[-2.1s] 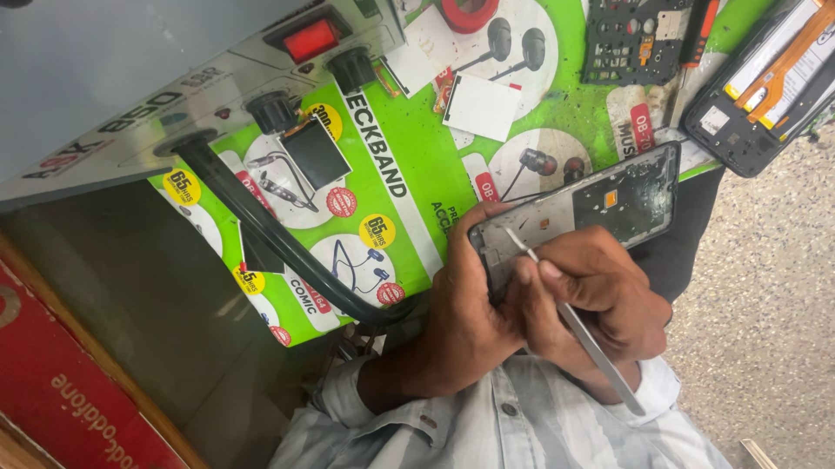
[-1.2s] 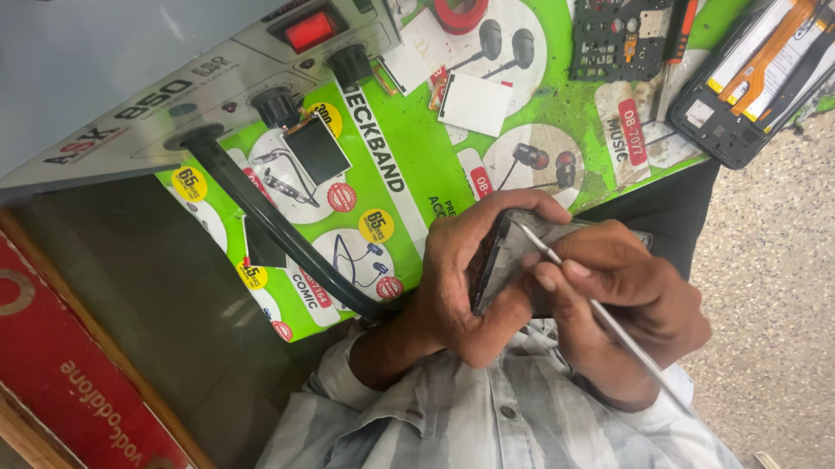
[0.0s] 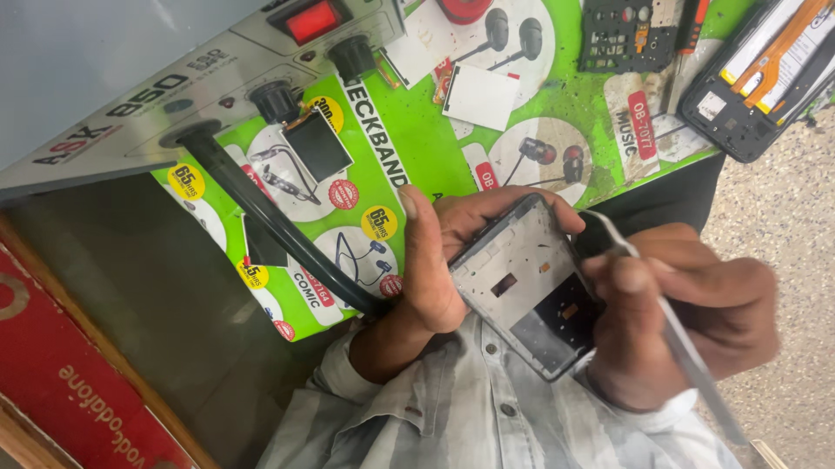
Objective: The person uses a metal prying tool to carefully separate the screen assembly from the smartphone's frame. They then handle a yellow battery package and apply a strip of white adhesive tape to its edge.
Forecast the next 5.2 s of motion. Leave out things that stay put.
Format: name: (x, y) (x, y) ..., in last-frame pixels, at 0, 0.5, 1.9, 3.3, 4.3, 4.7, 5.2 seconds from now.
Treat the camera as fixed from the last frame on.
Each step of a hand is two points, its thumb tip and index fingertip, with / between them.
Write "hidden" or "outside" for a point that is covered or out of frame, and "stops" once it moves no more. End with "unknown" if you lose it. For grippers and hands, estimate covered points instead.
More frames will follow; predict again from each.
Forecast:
black and grey smartphone frame: (538, 287) (558, 273) (560, 257) (582, 249) (616, 260) (595, 259) (591, 257)
curved metal tweezers: (671, 323) (674, 300) (613, 307) (678, 309) (820, 291) (801, 280) (802, 276)
left hand: (394, 187)/(561, 234) (498, 223)/(562, 201) (515, 220)/(570, 188) (487, 217)/(542, 182) (478, 235)/(535, 174) (474, 229)/(504, 180) (473, 228)/(500, 181)
right hand: (634, 253)/(658, 278) (630, 232)/(654, 242) (582, 235)/(607, 253) (625, 220)/(654, 242) (785, 237)/(827, 261) (786, 235)/(811, 250) (779, 235)/(797, 242)

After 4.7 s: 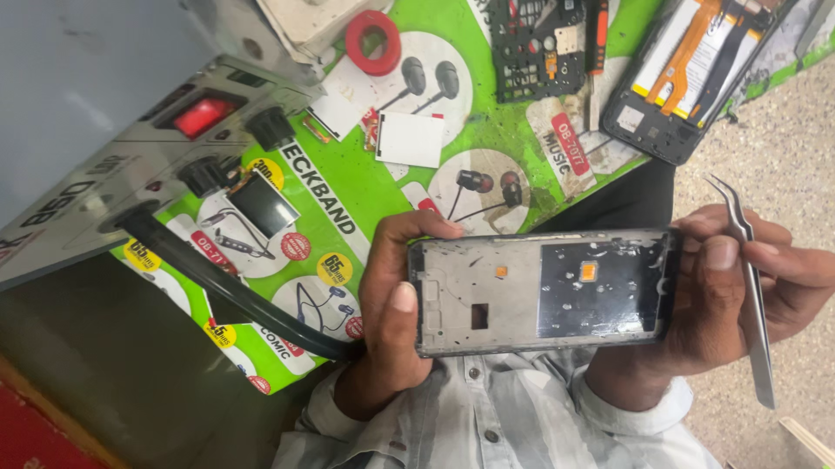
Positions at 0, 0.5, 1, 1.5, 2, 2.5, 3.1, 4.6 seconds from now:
black and grey smartphone frame: (543, 292) (540, 289) (523, 249) (549, 255) (558, 266) (398, 231) (414, 167) (420, 165)
curved metal tweezers: (753, 287) (754, 282) (708, 237) (743, 234) (772, 248) (619, 299) (551, 298) (530, 234)
left hand: (411, 284)/(444, 225) (409, 284)/(441, 225) (388, 261)/(420, 205) (403, 282)/(434, 226) (418, 302)/(438, 230) (418, 275)/(375, 304) (440, 221)/(367, 173) (446, 214)/(384, 165)
right hand: (730, 243)/(759, 255) (726, 242)/(745, 247) (689, 199)/(708, 213) (720, 200)/(742, 206) (751, 203)/(767, 215) (591, 259)/(610, 254) (517, 256)/(541, 261) (492, 182)/(512, 198)

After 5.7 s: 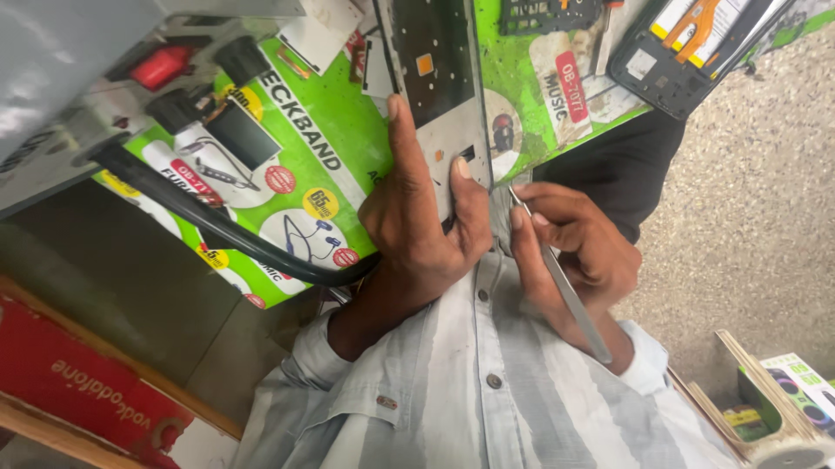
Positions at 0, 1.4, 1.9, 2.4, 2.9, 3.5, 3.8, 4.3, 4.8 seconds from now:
black and grey smartphone frame: (437, 98) (422, 103) (560, 266) (603, 342) outside outside outside outside outside
curved metal tweezers: (558, 274) outside outside outside outside outside outside outside outside
left hand: (454, 164)/(391, 107) (436, 175)/(373, 109) (488, 324)/(428, 279) (500, 368)/(458, 352) outside/(715, 274) outside/(759, 349) outside/(770, 402) outside/(797, 459) outside/(782, 453)
right hand: (516, 209)/(536, 234) outside (775, 252)/(692, 176) (831, 346)/(754, 265) (811, 314)/(664, 289) outside (730, 461)/outside (697, 433)/outside (697, 459)/outside

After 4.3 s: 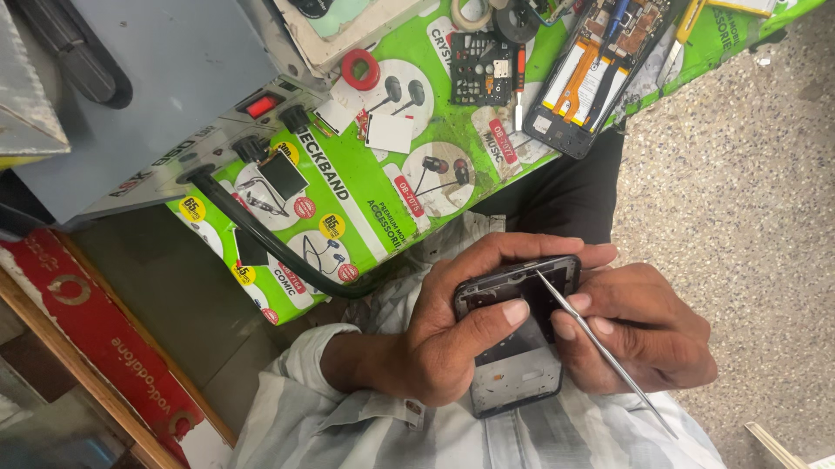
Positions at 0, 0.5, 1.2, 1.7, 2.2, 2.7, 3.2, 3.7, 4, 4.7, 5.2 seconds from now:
black and grey smartphone frame: (514, 339) (509, 331) (517, 341) (520, 342) (523, 334) (531, 324) (529, 322) (528, 327) (521, 337) stops
curved metal tweezers: (603, 352) (588, 351) (606, 392) (604, 396) (593, 380) (591, 357) (593, 364) (597, 375) (651, 380) (630, 357) (612, 355)
left hand: (514, 305)/(558, 257) (551, 314)/(557, 261) (530, 311)/(558, 263) (531, 308)/(560, 258) (532, 309)/(553, 251) (533, 317)/(550, 251) (528, 320)/(544, 253) (532, 316)/(546, 253) (520, 312)/(540, 243) (522, 310)/(551, 249) (517, 309)/(544, 250)
right hand: (560, 313)/(603, 318) (555, 320)/(599, 337) (598, 328)/(616, 372) (589, 334)/(602, 379) (573, 316)/(599, 356) (571, 300)/(598, 333) (581, 306)/(603, 344) (581, 304)/(601, 344) (657, 348)/(688, 363) (594, 307)/(627, 322) (586, 309)/(612, 321)

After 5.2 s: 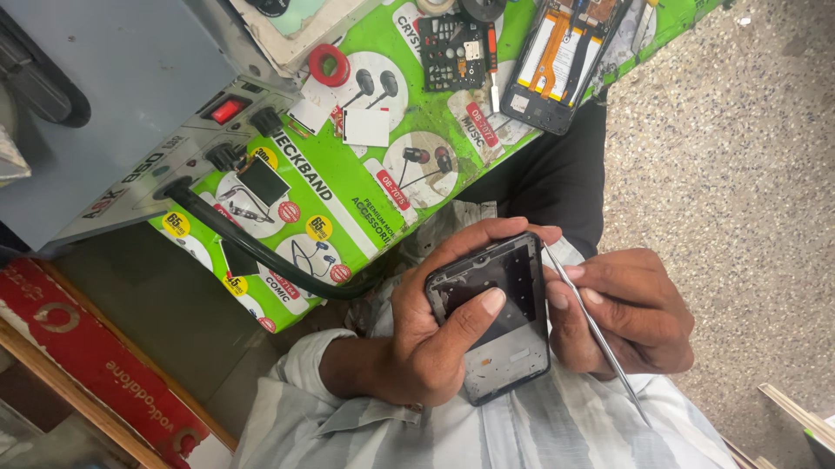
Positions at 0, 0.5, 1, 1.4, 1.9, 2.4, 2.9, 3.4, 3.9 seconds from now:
black and grey smartphone frame: (494, 322) (492, 320) (512, 329) (512, 326) (515, 322) (518, 322) (517, 321) (521, 327) (528, 332)
curved metal tweezers: (594, 331) (589, 330) (610, 334) (619, 337) (602, 313) (603, 315) (601, 307) (580, 344) (620, 303)
left hand: (491, 292)/(513, 230) (491, 291)/(512, 227) (516, 302)/(544, 247) (515, 295)/(540, 238) (526, 286)/(553, 227) (527, 285)/(551, 230) (526, 279)/(543, 225) (528, 305)/(559, 245) (551, 303)/(581, 245)
right hand: (565, 287)/(591, 297) (554, 279)/(587, 295) (573, 295)/(606, 306) (581, 273)/(609, 299) (558, 278)/(589, 284) (547, 269)/(576, 277) (537, 274)/(568, 278) (521, 317)/(573, 332) (562, 296)/(587, 289)

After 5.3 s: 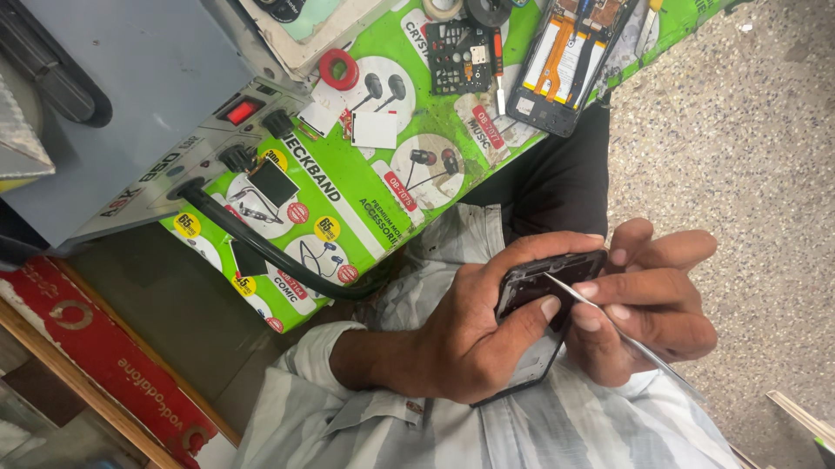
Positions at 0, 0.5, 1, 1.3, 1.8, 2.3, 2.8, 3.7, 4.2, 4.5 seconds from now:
black and grey smartphone frame: (535, 326) (533, 325) (526, 325) (526, 327) (527, 328) (516, 330) (451, 297) (428, 192) (439, 217) (432, 222)
curved metal tweezers: (622, 335) (620, 329) (621, 312) (625, 312) (615, 319) (593, 336) (677, 251) hidden hidden hidden
left hand: (548, 303)/(578, 251) (544, 299)/(573, 243) (541, 295)/(569, 239) (545, 299)/(573, 246) (478, 291)/(564, 239) (433, 288)/(558, 240) (438, 239)/(472, 193) (351, 168)/(371, 126) (332, 235)/(362, 153) (311, 255)/(356, 167)
right hand: (589, 310)/(634, 325) (565, 291)/(614, 309) (554, 287)/(592, 286) (566, 288)/(596, 288) (534, 293)/(577, 295) (512, 326)/(555, 323) (564, 215)/(597, 221) (512, 236)/(517, 202) (512, 275)/(537, 211) (531, 248)/(527, 222)

